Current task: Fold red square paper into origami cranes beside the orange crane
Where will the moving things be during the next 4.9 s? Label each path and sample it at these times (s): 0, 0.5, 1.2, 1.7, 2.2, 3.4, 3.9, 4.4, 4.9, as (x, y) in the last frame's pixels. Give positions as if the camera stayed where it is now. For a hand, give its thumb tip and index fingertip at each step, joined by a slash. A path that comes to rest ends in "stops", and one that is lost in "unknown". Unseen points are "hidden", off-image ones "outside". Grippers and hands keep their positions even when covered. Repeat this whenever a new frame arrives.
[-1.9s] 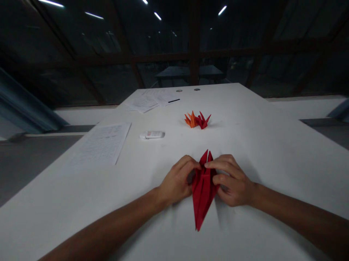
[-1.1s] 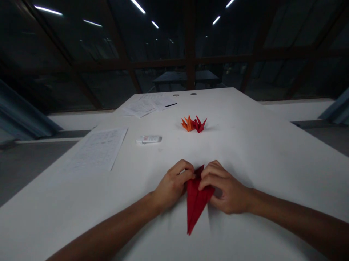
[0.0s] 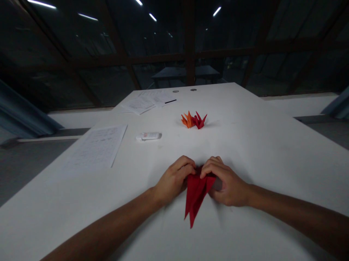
red origami paper: (197, 191) (197, 191) (196, 188) (192, 187) (191, 183) (197, 170) (200, 167) (203, 167) (204, 168)
left hand: (194, 175)/(196, 178) (196, 175)/(196, 179) (194, 172)/(195, 177) (194, 172)/(195, 175) (197, 172)/(194, 175) (197, 173)/(199, 175) (194, 162)/(193, 155) (194, 161)/(196, 161) (198, 167)/(197, 157)
right hand: (209, 187)/(202, 181) (210, 190)/(201, 182) (205, 176)/(200, 179) (203, 183)/(197, 179) (204, 181)/(203, 181) (208, 171)/(209, 172) (205, 160)/(207, 161) (207, 159)/(208, 160) (208, 161)/(209, 160)

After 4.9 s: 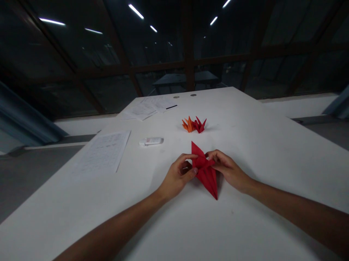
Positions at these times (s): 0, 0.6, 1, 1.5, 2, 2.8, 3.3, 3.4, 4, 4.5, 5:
red origami paper: (204, 170) (205, 174) (200, 168) (202, 173) (203, 173) (199, 174) (202, 169) (202, 169) (204, 173) (205, 173) (201, 168)
left hand: (199, 169)/(198, 160) (199, 167)/(197, 168) (193, 162)/(193, 162) (194, 165)/(196, 165) (197, 169)/(198, 169) (191, 161)/(195, 158) (201, 172)/(192, 145) (200, 172)/(189, 143) (202, 175)/(201, 156) (206, 178)/(197, 156) (193, 170)/(193, 153)
right hand: (209, 164)/(209, 162) (209, 172)/(211, 173) (205, 168)/(205, 166) (215, 165)/(206, 154) (213, 163)/(202, 161) (205, 174)/(203, 167) (209, 165)/(206, 157) (209, 165)/(203, 156) (207, 172)/(208, 170) (211, 167)/(211, 171) (209, 167)/(211, 173)

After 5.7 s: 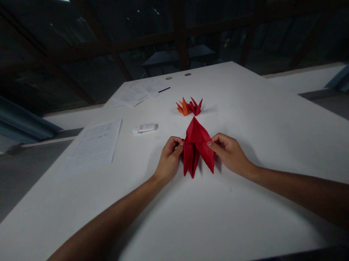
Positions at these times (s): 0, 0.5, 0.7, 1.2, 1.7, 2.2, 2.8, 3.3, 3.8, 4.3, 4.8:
left hand: (184, 144)/(183, 145) (188, 146)/(192, 143) (190, 143)/(192, 146) (188, 145)/(185, 142) (193, 148)/(191, 149) (184, 143)/(181, 148) (175, 131)/(171, 132) (178, 138)/(174, 138) (181, 135)/(164, 126) (178, 138)/(161, 128) (181, 142)/(172, 130)
right hand: (208, 143)/(211, 148) (207, 145)/(209, 149) (205, 148)/(207, 152) (207, 143)/(209, 147) (206, 147)/(208, 151) (212, 137)/(213, 141) (214, 128)/(216, 132) (207, 143)/(206, 138) (210, 138)/(207, 136) (207, 137)/(208, 136) (207, 136)/(207, 133)

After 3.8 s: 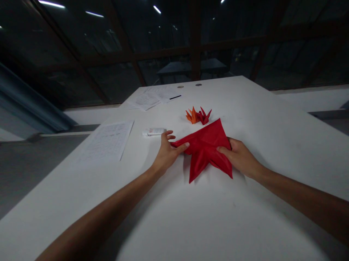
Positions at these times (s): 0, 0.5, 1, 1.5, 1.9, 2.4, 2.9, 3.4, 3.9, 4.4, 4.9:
red origami paper: (206, 149) (203, 150) (203, 150) (203, 151) (205, 148) (203, 149) (209, 151) (207, 150) (204, 143) (196, 142) (199, 145)
left hand: (188, 142)/(173, 132) (186, 144)/(170, 133) (188, 149)/(180, 136) (190, 153)/(181, 134) (180, 150)/(175, 133) (181, 150)/(172, 135) (189, 161)/(196, 150) (178, 162)/(195, 153) (188, 154)/(190, 153) (186, 149)/(182, 129) (200, 159)/(200, 146)
right hand: (217, 149)/(214, 146) (214, 147)/(215, 147) (215, 147)/(214, 143) (214, 147)/(213, 143) (217, 145)/(215, 141) (215, 150)/(216, 149) (221, 149)/(224, 128) (233, 147)/(221, 146) (222, 143)/(221, 148) (214, 157)/(208, 144) (213, 160)/(207, 156)

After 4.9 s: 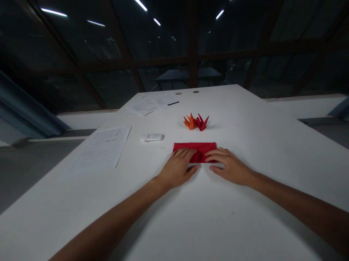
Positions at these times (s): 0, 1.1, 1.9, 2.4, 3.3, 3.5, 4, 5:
red origami paper: (196, 152) (195, 150) (195, 160) (197, 161) (193, 157) (191, 159) (192, 161) (203, 169)
left hand: (198, 166)/(197, 152) (200, 165)/(197, 166) (189, 161)/(191, 151) (186, 149)/(187, 141) (195, 173)/(200, 163) (201, 173)/(201, 160) (202, 176)/(201, 170) (193, 156)/(186, 155)
right hand: (210, 166)/(204, 162) (206, 160)/(205, 149) (201, 178)/(199, 168) (203, 169)/(203, 165) (216, 158)/(209, 154) (211, 159)/(206, 156) (208, 165)/(203, 162) (209, 166)/(205, 152)

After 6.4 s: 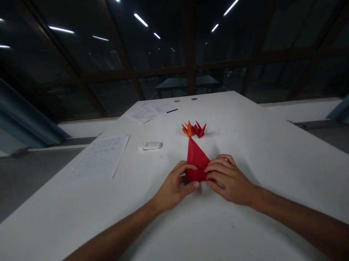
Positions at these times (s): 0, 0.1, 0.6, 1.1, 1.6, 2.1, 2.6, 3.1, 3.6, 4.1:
red origami paper: (197, 162) (199, 163) (203, 172) (200, 176) (201, 171) (201, 174) (201, 166) (200, 170) (203, 187) (196, 186)
left hand: (200, 185)/(199, 172) (202, 188)/(199, 173) (195, 176)/(196, 166) (191, 173)/(193, 161) (200, 182)/(198, 173) (193, 177)/(192, 160) (185, 165)/(191, 160) (193, 169)/(186, 164) (200, 176)/(197, 162) (192, 174)/(196, 165)
right hand: (209, 182)/(206, 181) (209, 175)/(211, 178) (207, 171)/(204, 158) (204, 171)/(196, 174) (204, 175)/(197, 178) (208, 170)/(205, 172) (219, 166)/(210, 162) (212, 162)/(212, 161) (206, 177)/(202, 166) (215, 177)/(202, 176)

